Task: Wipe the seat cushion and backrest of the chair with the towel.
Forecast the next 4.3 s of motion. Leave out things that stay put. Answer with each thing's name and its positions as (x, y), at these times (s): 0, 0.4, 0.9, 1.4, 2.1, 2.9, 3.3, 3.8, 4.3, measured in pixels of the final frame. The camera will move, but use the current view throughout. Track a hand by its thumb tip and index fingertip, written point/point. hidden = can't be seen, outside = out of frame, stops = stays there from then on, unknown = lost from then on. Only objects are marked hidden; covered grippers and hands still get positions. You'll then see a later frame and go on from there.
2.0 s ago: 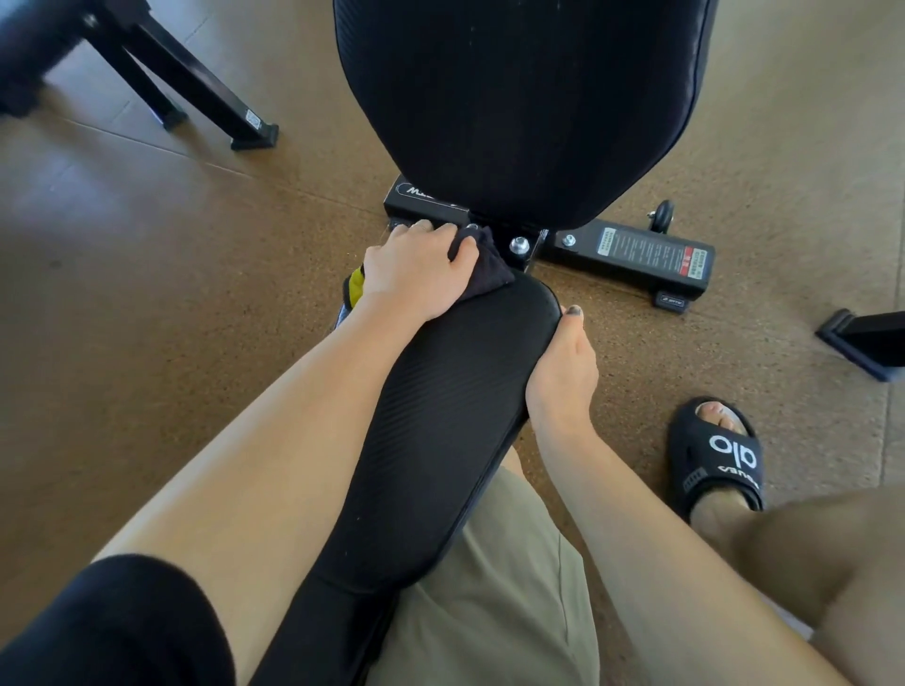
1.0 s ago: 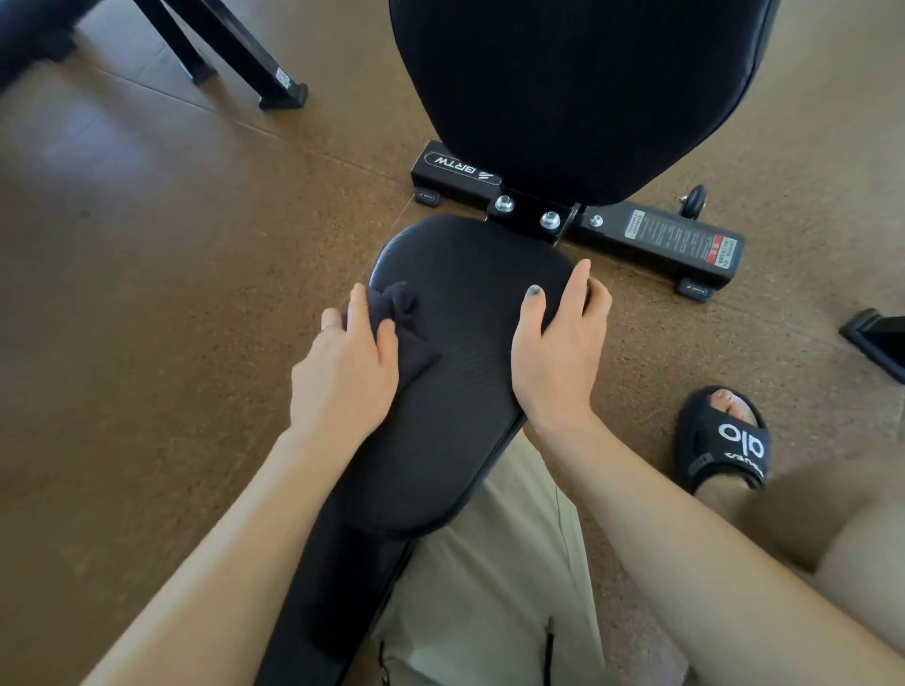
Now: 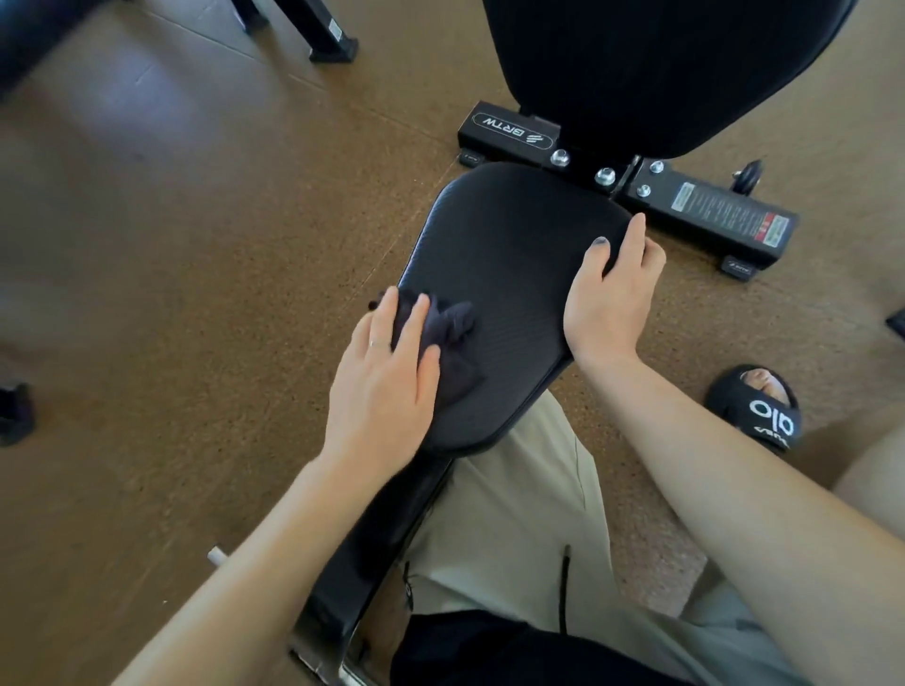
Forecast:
dark gray and yellow towel: (430, 347) (448, 416) (516, 352) (587, 263) (605, 238) (565, 219) (560, 179) outside outside
left hand: (427, 346)/(415, 300) (473, 435)/(485, 389) (559, 380)/(583, 309) (638, 284)/(658, 238) (651, 224)/(636, 225) (590, 199)/(594, 176) (542, 143)/(540, 139) unknown
right hand: (605, 240)/(643, 216) (612, 240)/(641, 215) (672, 232)/(634, 226) (719, 246)/(652, 238) (684, 252)/(635, 253) (639, 238)/(660, 235) (829, 50)/(855, 29) unknown

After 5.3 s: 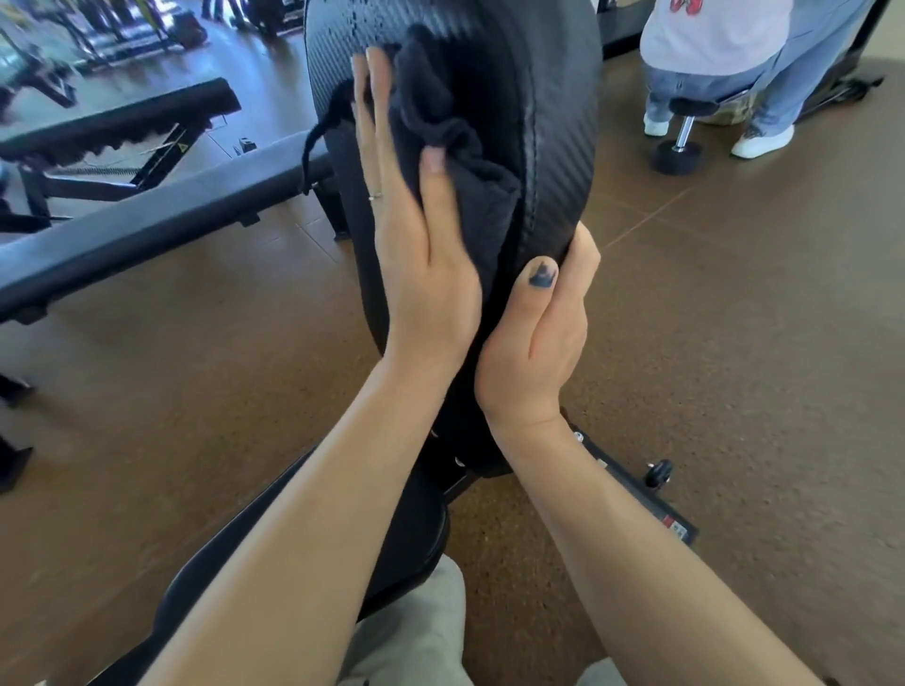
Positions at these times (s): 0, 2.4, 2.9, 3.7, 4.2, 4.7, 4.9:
dark gray and yellow towel: (438, 170) hidden hidden (403, 309) (402, 268) (410, 262) (387, 270)

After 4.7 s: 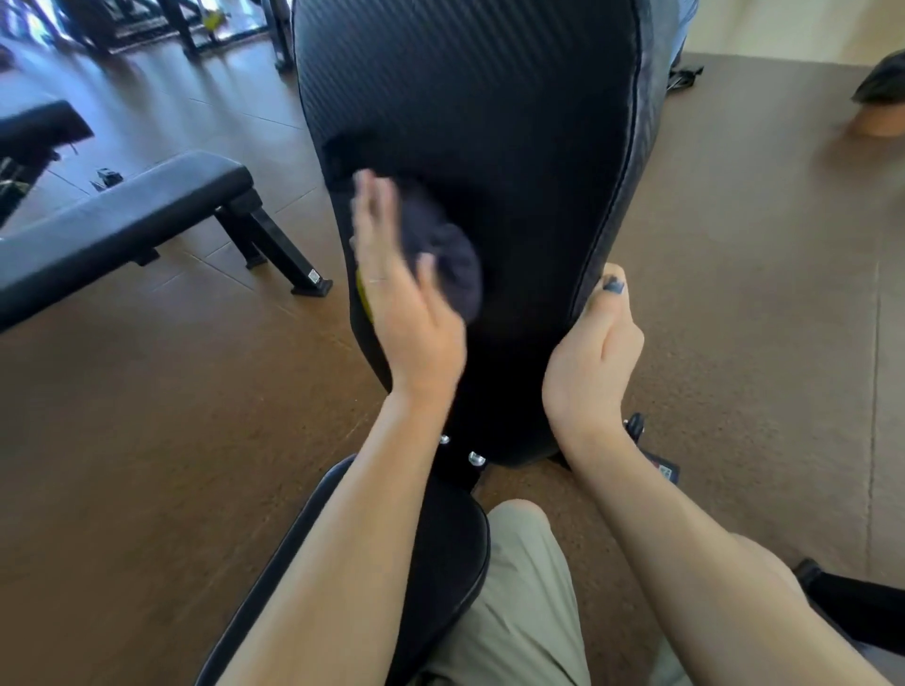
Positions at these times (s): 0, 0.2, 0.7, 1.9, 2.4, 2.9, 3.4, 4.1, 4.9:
dark gray and yellow towel: (424, 257) (387, 273) (381, 260) hidden hidden (493, 402) (451, 321) (558, 345) (522, 466)
left hand: (410, 244)/(374, 205) (370, 273)/(330, 263) (368, 266)/(334, 239) unknown

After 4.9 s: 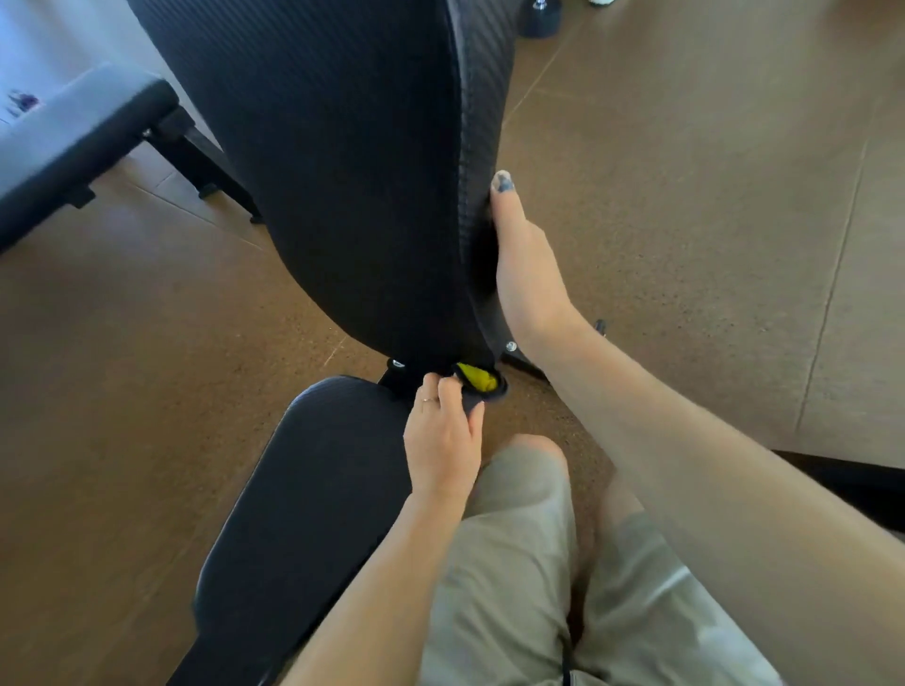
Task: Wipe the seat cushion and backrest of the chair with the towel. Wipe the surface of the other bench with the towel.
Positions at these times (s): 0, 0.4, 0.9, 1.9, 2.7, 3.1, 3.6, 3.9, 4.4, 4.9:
dark gray and yellow towel: (464, 385) (473, 333) hidden hidden outside outside outside outside outside (81, 58)
left hand: (476, 404)/(457, 384) (498, 291)/(470, 305) unknown
right hand: (493, 184)/(454, 204) (508, 184)/(492, 182) unknown

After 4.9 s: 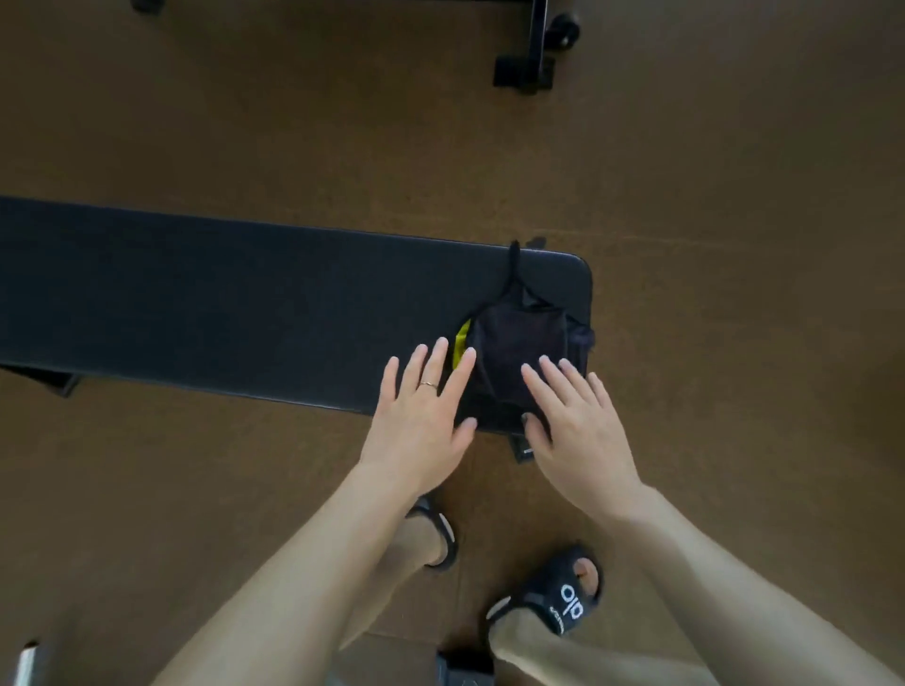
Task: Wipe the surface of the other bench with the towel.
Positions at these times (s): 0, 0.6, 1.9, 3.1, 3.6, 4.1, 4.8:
dark gray and yellow towel: (520, 348) (496, 283) (543, 307) (546, 343) (480, 303) (501, 264) (541, 391)
left hand: (473, 408)/(467, 342) (458, 348)/(446, 311) (462, 350)/(456, 335) (462, 350)/(456, 336) (449, 349)/(441, 330) (449, 352)/(448, 339) (448, 354)/(448, 339)
right hand: (530, 415)/(527, 366) (475, 294)/(479, 251) (541, 320)/(539, 277) (555, 356)/(557, 310) (463, 329)/(448, 292) (499, 264)/(496, 242) (538, 410)/(558, 369)

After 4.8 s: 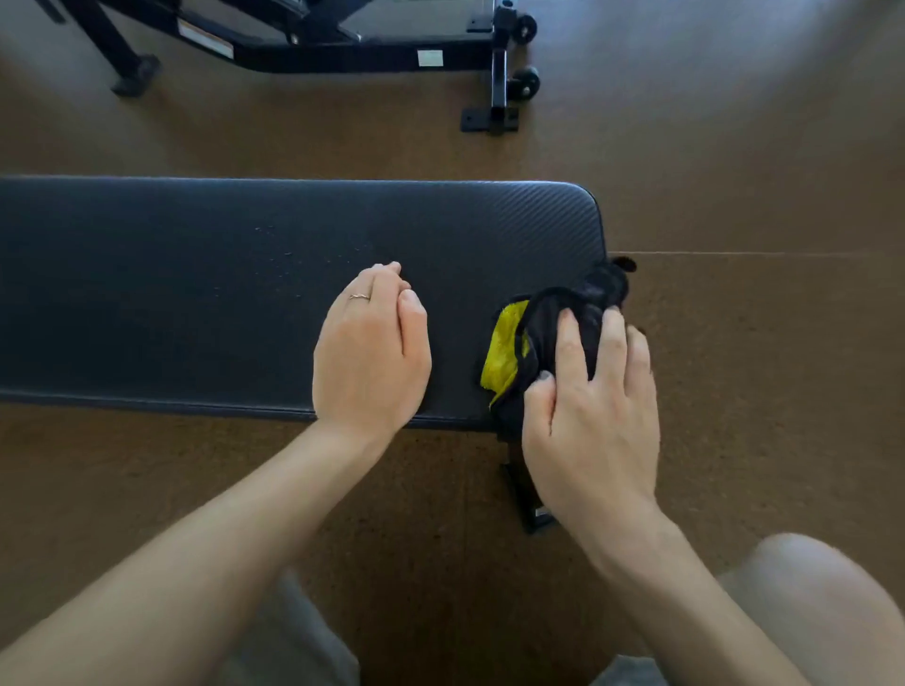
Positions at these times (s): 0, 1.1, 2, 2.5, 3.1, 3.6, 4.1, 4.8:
dark gray and yellow towel: (552, 347) (376, 351) (446, 354) (461, 246) (405, 242) (350, 246) (324, 214) (263, 226)
left hand: (401, 291)/(406, 291) (265, 295)/(295, 276) (264, 298)/(295, 276) (264, 297)/(295, 274) (267, 299)/(296, 274) (270, 291)/(282, 260) (226, 288)/(249, 294) (138, 307)/(159, 312)
right hand: (552, 371)/(572, 318) (328, 364)/(367, 320) (409, 348)/(437, 321) (437, 249)/(452, 211) (381, 245)/(391, 203) (317, 248)/(315, 213) (302, 213)/(304, 184) (247, 249)/(231, 216)

